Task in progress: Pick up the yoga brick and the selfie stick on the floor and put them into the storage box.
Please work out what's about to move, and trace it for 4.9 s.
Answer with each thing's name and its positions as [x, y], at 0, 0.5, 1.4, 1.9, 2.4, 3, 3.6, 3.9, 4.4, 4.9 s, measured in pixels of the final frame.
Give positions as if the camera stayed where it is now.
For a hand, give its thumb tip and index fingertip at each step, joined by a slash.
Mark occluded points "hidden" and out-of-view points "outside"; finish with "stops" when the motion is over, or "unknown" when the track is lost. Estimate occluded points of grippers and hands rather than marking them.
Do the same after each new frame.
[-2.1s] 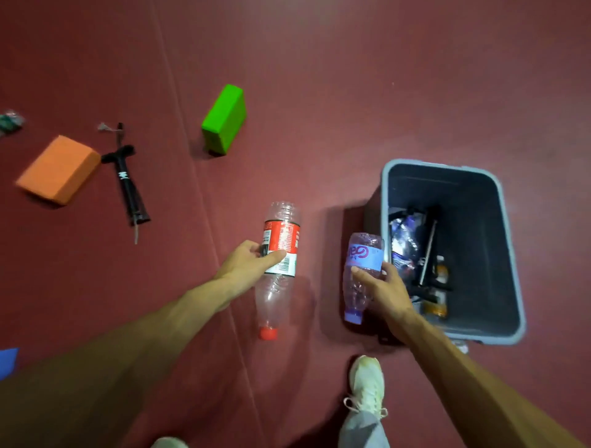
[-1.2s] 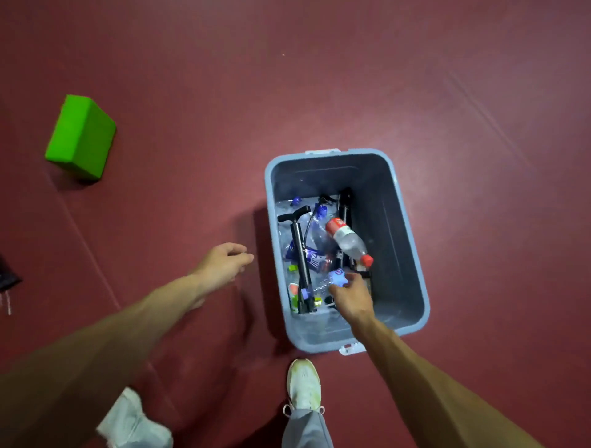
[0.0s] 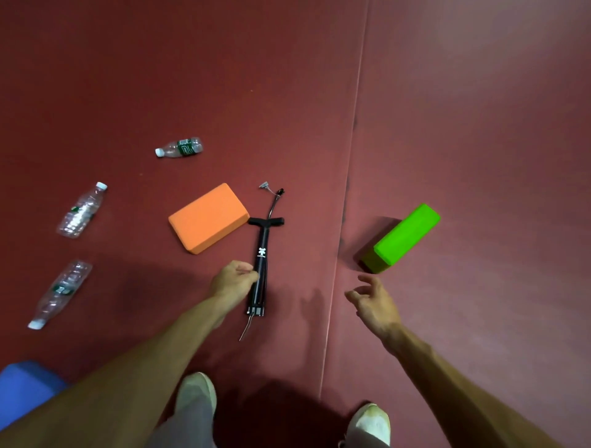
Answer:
green yoga brick: [401, 238] [401, 238] [402, 241] [403, 246] [390, 239] [421, 315] outside outside outside outside
black hand pump: [260, 263] [260, 267] [292, 269] [318, 274] [304, 278] [334, 301] outside outside outside outside
left hand: [259, 272]/[256, 269] [269, 260]/[255, 255] [303, 263]/[296, 261] [324, 280]/[317, 263] [313, 280]/[309, 261] [353, 304]/[340, 277] outside outside outside outside
right hand: [345, 292]/[355, 277] [313, 262]/[317, 246] [375, 241]/[412, 242] [382, 261]/[418, 256] [369, 259]/[401, 244] [421, 356]/[456, 338] outside outside outside outside

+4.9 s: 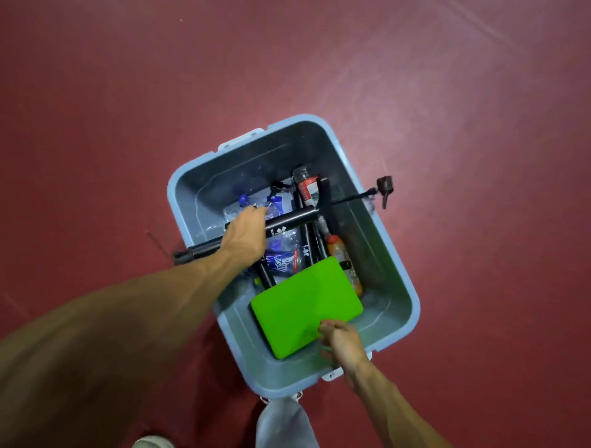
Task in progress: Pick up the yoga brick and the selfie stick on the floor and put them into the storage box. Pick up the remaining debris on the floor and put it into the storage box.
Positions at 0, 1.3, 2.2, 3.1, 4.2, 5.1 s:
green yoga brick: [307, 307] [289, 321] stops
black hand pump: [259, 232] [233, 226] [270, 246] stops
left hand: [255, 233]/[266, 219] [215, 254]/[213, 242] [172, 270]/[182, 253] outside outside outside
right hand: [320, 332]/[317, 329] [303, 282]/[298, 277] [264, 275]/[258, 271] outside outside outside

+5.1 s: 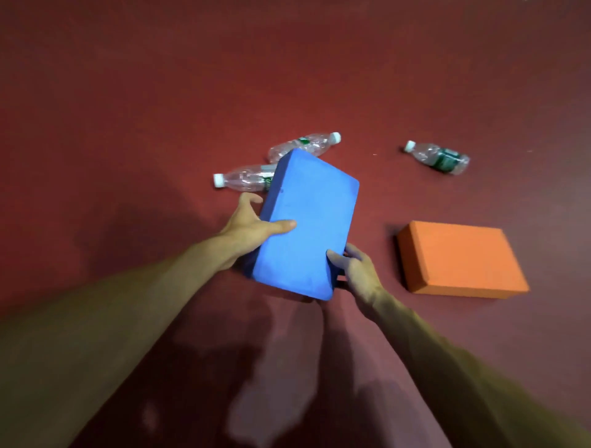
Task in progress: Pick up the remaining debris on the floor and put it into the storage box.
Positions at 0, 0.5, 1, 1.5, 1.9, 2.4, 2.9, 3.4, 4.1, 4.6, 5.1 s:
blue yoga brick: [306, 224] [376, 234] [301, 258] hidden hidden hidden hidden hidden hidden hidden hidden
orange yoga brick: [462, 260] [462, 261] [447, 281] hidden hidden hidden hidden hidden hidden hidden hidden
left hand: [297, 224]/[265, 201] [379, 228]/[345, 206] [314, 254]/[278, 254] unknown
right hand: [327, 255]/[323, 248] [434, 254]/[443, 284] [427, 302]/[439, 325] unknown

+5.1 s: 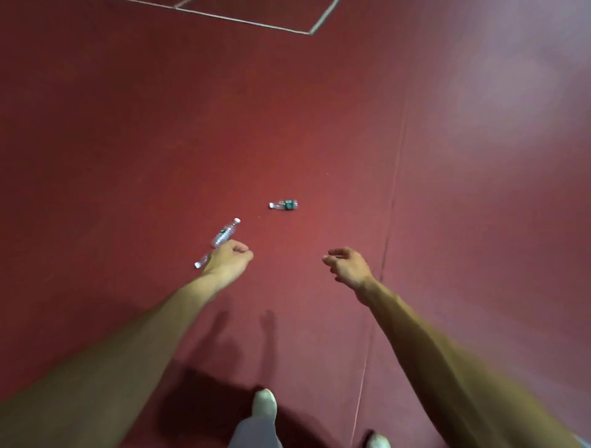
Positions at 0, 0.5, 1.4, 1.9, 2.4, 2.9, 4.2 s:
tall clear bottle with green label: [203, 261] [203, 261] [203, 261] [216, 258] [202, 215] [219, 150] outside
tall clear bottle with green label: [225, 233] [225, 233] [225, 233] [224, 234] [239, 208] [262, 179] outside
left hand: [251, 252]/[253, 251] [142, 206]/[143, 204] [203, 217]/[201, 216] [221, 257]/[213, 250] [207, 216]/[197, 213] [223, 155]/[215, 151] outside
right hand: [322, 258]/[327, 256] [231, 190]/[235, 190] [219, 203]/[220, 202] [224, 236]/[213, 231] [224, 204]/[235, 200] [245, 162]/[261, 168] outside

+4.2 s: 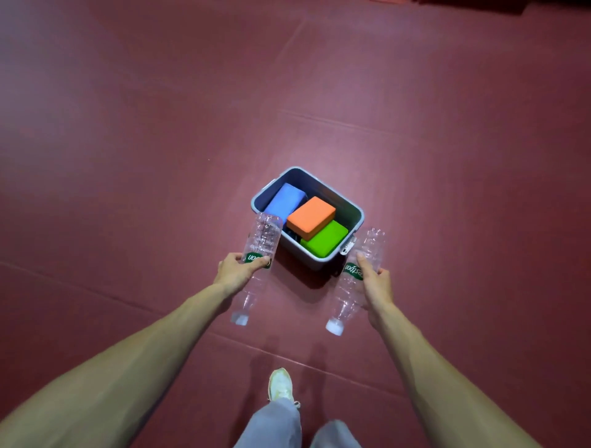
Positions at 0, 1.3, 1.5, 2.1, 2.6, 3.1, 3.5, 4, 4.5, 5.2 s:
tall clear bottle with green label: [256, 263] [324, 227] stops
tall clear bottle with green label: [356, 275] [341, 237] [336, 235] stops
left hand: [270, 256]/[250, 257] [333, 213]/[321, 218] [329, 215]/[321, 219] [286, 188]/[288, 190] [135, 279]/[136, 280] outside outside outside outside outside
right hand: [356, 250]/[363, 267] [343, 215]/[347, 229] [342, 221]/[346, 230] [314, 190]/[316, 192] [176, 244]/[181, 241] outside outside outside outside outside

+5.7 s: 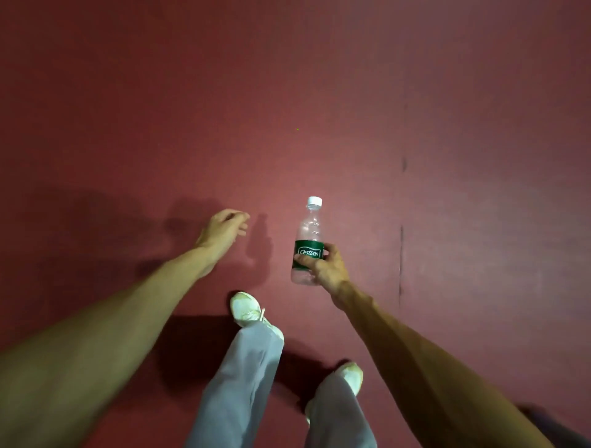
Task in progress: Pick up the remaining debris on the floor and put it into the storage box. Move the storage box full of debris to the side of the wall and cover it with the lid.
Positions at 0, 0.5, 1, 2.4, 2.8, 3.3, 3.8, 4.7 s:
small clear bottle with green label: [308, 243] outside outside outside outside stops
left hand: [247, 215]/[251, 218] [470, 434]/[468, 444] outside outside outside outside outside outside
right hand: [294, 258]/[313, 246] outside outside outside outside outside outside outside

